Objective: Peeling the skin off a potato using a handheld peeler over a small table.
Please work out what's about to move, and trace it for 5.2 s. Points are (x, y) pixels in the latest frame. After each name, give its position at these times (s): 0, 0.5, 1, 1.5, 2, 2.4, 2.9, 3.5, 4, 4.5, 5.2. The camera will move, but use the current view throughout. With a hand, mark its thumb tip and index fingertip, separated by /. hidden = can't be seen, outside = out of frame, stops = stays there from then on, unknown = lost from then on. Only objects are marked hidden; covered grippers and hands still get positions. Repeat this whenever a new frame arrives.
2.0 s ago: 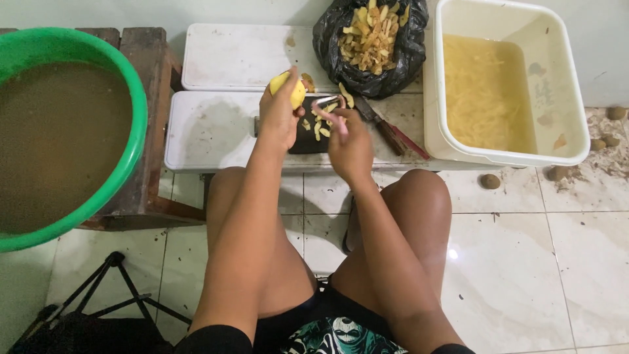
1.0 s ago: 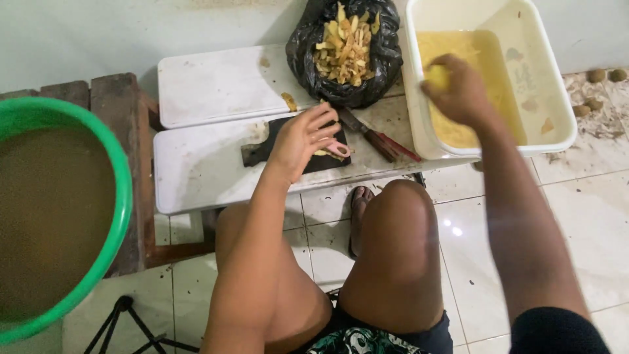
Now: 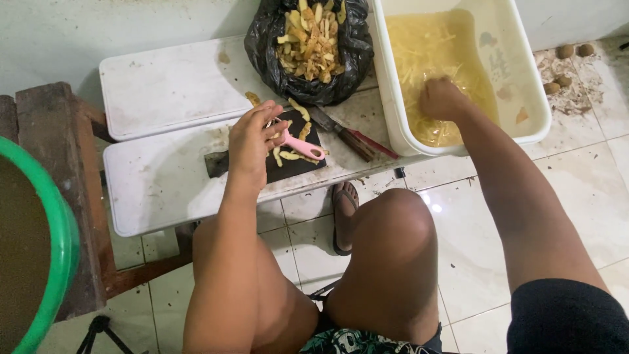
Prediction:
peeled yellow potato: (426, 84) (432, 86) (447, 84) (403, 76) (252, 147) (247, 151) (245, 153) stops
pink handheld peeler: (298, 145) (298, 145) (298, 145) (298, 145) (285, 144) (272, 144) (277, 142) (328, 139) (312, 145) stops
left hand: (268, 112)/(272, 102) (239, 122)/(238, 112) (229, 135)/(221, 127) (230, 117)/(228, 113) (248, 152)/(247, 133) (235, 152)/(242, 137) (236, 141)/(230, 129) (245, 139)/(233, 127) (244, 142)/(224, 127) (238, 140)/(213, 121) (234, 135)/(211, 118)
right hand: (422, 92)/(432, 101) (420, 96)/(432, 82) (432, 102)/(451, 72) (385, 91)/(402, 61) (245, 167)/(245, 129) (286, 164)/(295, 148) (300, 154)/(303, 145) (362, 149)/(364, 137) (313, 126)/(311, 117) (297, 128)/(294, 127) (256, 113)/(249, 102)

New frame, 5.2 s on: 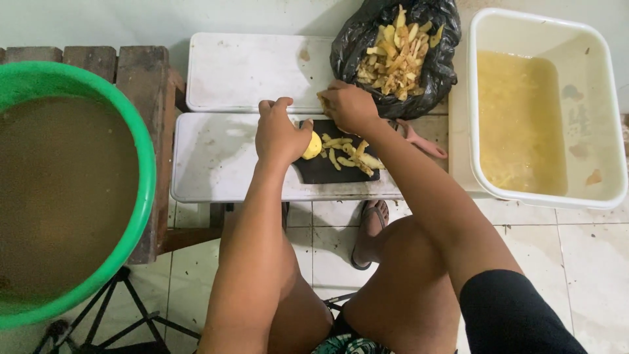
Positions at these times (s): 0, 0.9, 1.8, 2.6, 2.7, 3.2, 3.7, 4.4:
handful of potato peels: (352, 154) (346, 153) (345, 137) (400, 17) (400, 38) stops
small potato peel scrap: (323, 153) (323, 153) (323, 153) (323, 153) (323, 153) (323, 153) (325, 154) (418, 63)
left hand: (309, 126)/(290, 106) (315, 128)/(294, 112) (316, 128)/(295, 114) (321, 117)/(303, 105) (320, 117)/(303, 105) (317, 121)/(295, 107) (304, 152)/(295, 126) (305, 150)/(299, 122)
right hand: (326, 110)/(321, 98) (347, 141)/(347, 132) (345, 146)/(343, 146) (408, 31)/(405, 27) (401, 44)/(398, 34) (361, 102)/(356, 104) (324, 159)/(322, 151) (413, 59)/(418, 50)

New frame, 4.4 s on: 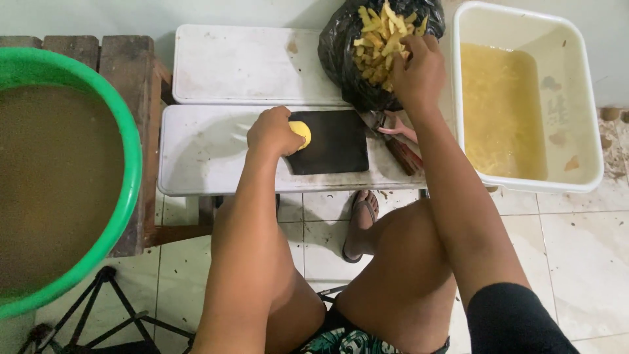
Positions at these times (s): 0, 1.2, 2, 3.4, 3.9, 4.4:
peeled yellow potato: (299, 135) (313, 133) (330, 155) (335, 152) stops
wooden-handled knife: (390, 144) (390, 144) (393, 154) (474, 111) (477, 101) (448, 114)
left hand: (294, 142)/(287, 115) (317, 132)/(311, 123) (336, 153)/(315, 135) (371, 93)/(374, 84) (382, 51)/(396, 35) (316, 119)/(315, 114)
right hand: (399, 51)/(403, 42) (389, 166)/(400, 152) (392, 167)/(397, 156) (467, 122)/(453, 144) (466, 121)/(456, 132) (437, 139)/(433, 137)

